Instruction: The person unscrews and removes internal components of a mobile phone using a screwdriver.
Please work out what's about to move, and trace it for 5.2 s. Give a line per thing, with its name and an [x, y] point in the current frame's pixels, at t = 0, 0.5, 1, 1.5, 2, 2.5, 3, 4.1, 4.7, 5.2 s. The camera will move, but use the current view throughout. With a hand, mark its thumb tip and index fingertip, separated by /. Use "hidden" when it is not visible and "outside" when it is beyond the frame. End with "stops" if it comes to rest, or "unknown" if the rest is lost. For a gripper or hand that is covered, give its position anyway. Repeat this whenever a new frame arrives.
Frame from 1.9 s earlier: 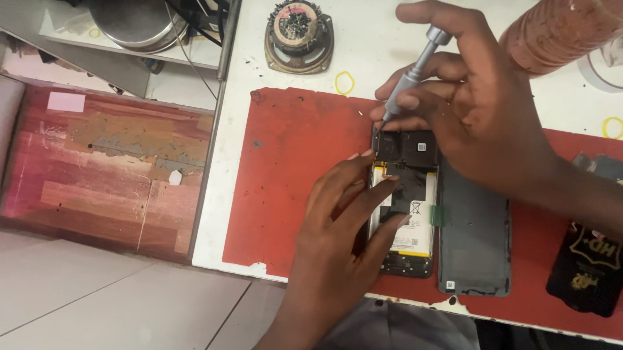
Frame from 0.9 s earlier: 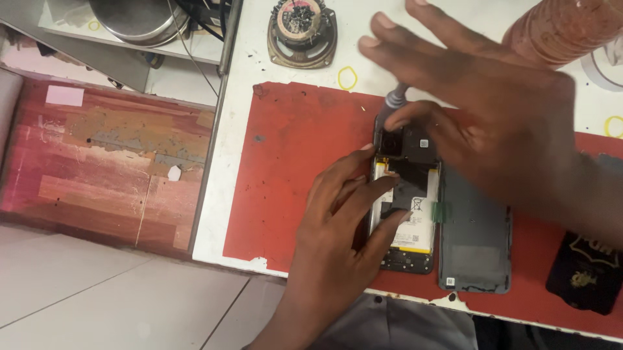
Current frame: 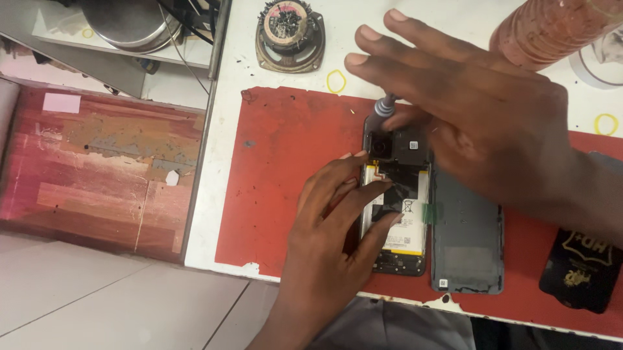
silver precision screwdriver: [385, 106] [393, 96] [458, 73] [405, 97] [399, 103] [381, 136] [373, 155] [451, 69] [562, 173] [540, 221]
left hand: [394, 219]/[383, 187] [395, 218]/[384, 185] [392, 216]/[381, 183] [392, 213]/[345, 143] [391, 210]/[351, 148] [390, 210]/[343, 144] [387, 209]/[345, 146] [397, 218]/[350, 146] [422, 279]/[409, 173] [416, 263]/[400, 170]
right hand: [416, 99]/[364, 62] [414, 100]/[389, 28] [458, 81]/[453, 32] [403, 116]/[410, 28] [402, 119]/[405, 35] [388, 149]/[371, 120] [403, 132]/[361, 116] [450, 94]/[457, 21] [567, 169]/[538, 165] [522, 215]/[522, 204]

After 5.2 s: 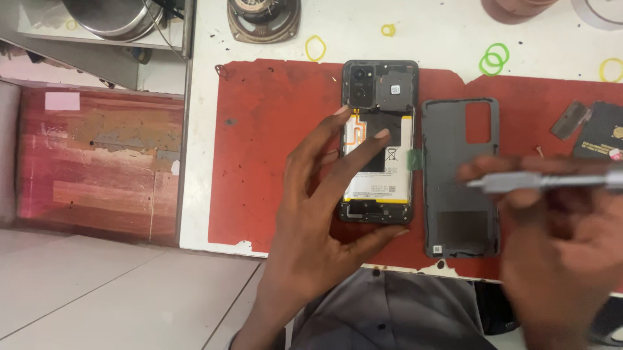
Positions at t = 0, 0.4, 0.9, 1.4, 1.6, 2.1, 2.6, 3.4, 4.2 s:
silver precision screwdriver: [540, 181] [479, 206] [438, 215] [438, 223] [431, 226] [433, 222] [452, 215] [569, 176] [475, 211]
left hand: [407, 236]/[382, 138] [407, 236]/[389, 146] [406, 236]/[388, 147] [401, 239]/[381, 152] [400, 239]/[382, 159] [399, 239]/[383, 166] [399, 239]/[385, 167] stops
right hand: [519, 176]/[521, 165] [465, 206]/[525, 165] [465, 223]/[455, 185] [472, 205]/[452, 188] [443, 218]/[443, 195] [457, 203]/[443, 185] [460, 219]/[488, 164] [550, 175]/[537, 157] [450, 218]/[507, 170]

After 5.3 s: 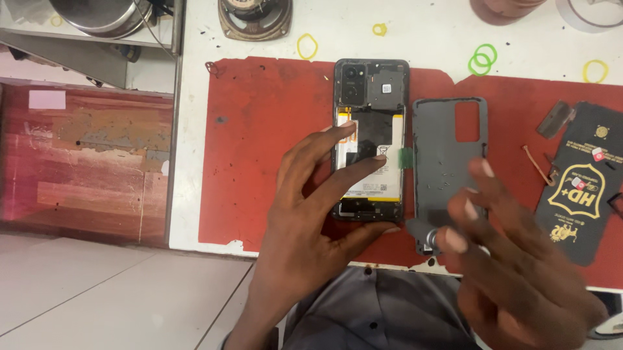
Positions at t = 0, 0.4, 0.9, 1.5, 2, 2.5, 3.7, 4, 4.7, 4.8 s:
silver precision screwdriver: [428, 237] [436, 239] [512, 223] [577, 185] [464, 206] [439, 217] [412, 227] [429, 225] [557, 171] [535, 182]
left hand: [393, 231]/[379, 162] [394, 229]/[382, 160] [393, 230]/[380, 162] [399, 227]/[383, 161] [397, 234]/[391, 153] [390, 229]/[395, 156] [387, 219]/[387, 154] [385, 219]/[383, 152] [391, 219]/[384, 154] [393, 220]/[386, 154]
right hand: [459, 251]/[447, 234] [449, 254]/[453, 234] [492, 216]/[526, 179] [546, 185]/[563, 175] [451, 211]/[519, 167] [437, 225]/[463, 179] [433, 257]/[429, 216] [432, 240]/[423, 202] [558, 176]/[531, 170] [528, 177]/[521, 171]

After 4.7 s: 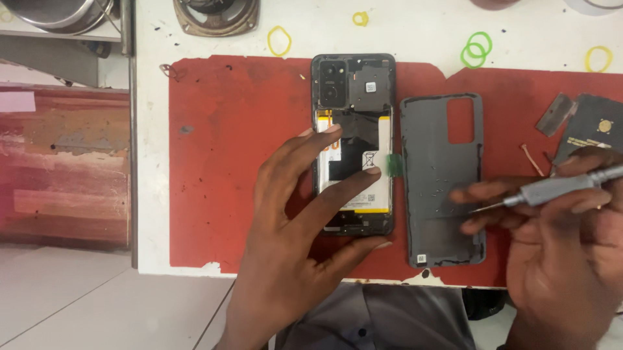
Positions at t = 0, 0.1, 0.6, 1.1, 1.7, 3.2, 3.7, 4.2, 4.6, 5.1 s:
silver precision screwdriver: [565, 186] [542, 199] [442, 225] [410, 261] [407, 255] [557, 178] [461, 209] [428, 223] [417, 237] [397, 265]
left hand: [384, 246]/[373, 177] [386, 247]/[375, 177] [384, 250]/[380, 179] [379, 251]/[380, 183] [379, 251]/[377, 185] [388, 246]/[370, 176] [387, 253]/[375, 189] [378, 244]/[374, 185] [373, 242]/[375, 184] [368, 242]/[373, 182]
right hand: [566, 192]/[536, 183] [534, 195]/[525, 186] [436, 222]/[488, 179] [403, 281]/[401, 261] [435, 290]/[427, 255] [548, 184]/[518, 185] [440, 213]/[464, 194] [434, 220]/[472, 179] [429, 237]/[436, 199] [374, 277]/[376, 270]

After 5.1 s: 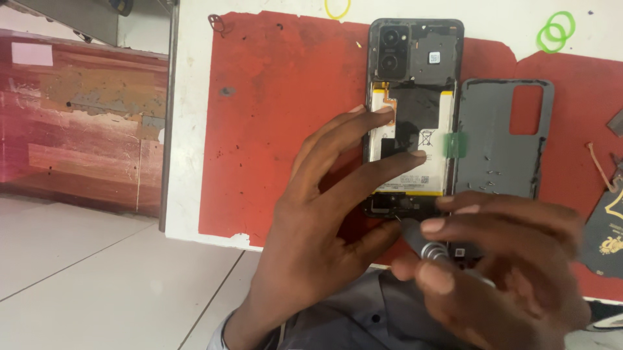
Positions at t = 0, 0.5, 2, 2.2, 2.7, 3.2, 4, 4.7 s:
silver precision screwdriver: [433, 252] [439, 252] [591, 201] [559, 195] [479, 201] [486, 202] [595, 182] [463, 204]
left hand: [397, 226]/[417, 160] [405, 234]/[392, 115] [415, 230]/[413, 145] [414, 232]/[412, 147] [410, 233]/[414, 151] [413, 232]/[415, 151] [419, 227]/[417, 151] [406, 232]/[416, 147]
right hand: [401, 263]/[415, 254] [449, 267]/[452, 255] [606, 208]/[561, 199] [551, 205]/[525, 201] [462, 206]/[535, 164] [464, 208]/[553, 156] [612, 195]/[570, 195] [447, 207]/[516, 160]

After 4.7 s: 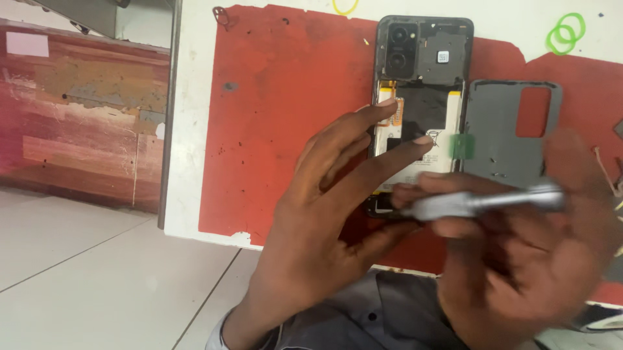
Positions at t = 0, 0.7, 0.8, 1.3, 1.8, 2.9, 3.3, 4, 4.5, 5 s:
silver precision screwdriver: [471, 204] [380, 247] [387, 243] [399, 244] [463, 222] [448, 207] [390, 234] [570, 195] [587, 182] [442, 195]
left hand: [411, 231]/[425, 145] [400, 222]/[405, 132] [402, 224]/[393, 113] [409, 236]/[349, 81] [400, 230]/[373, 95] [402, 231]/[398, 109] [400, 234]/[400, 109] [412, 233]/[397, 110] [414, 231]/[402, 111] [400, 231]/[388, 112]
right hand: [455, 207]/[527, 160] [385, 278]/[362, 265] [387, 282]/[364, 257] [411, 273]/[411, 246] [459, 217]/[474, 175] [436, 207]/[528, 152] [409, 255]/[407, 224] [573, 214]/[565, 185] [597, 196]/[562, 173] [433, 192]/[505, 151]

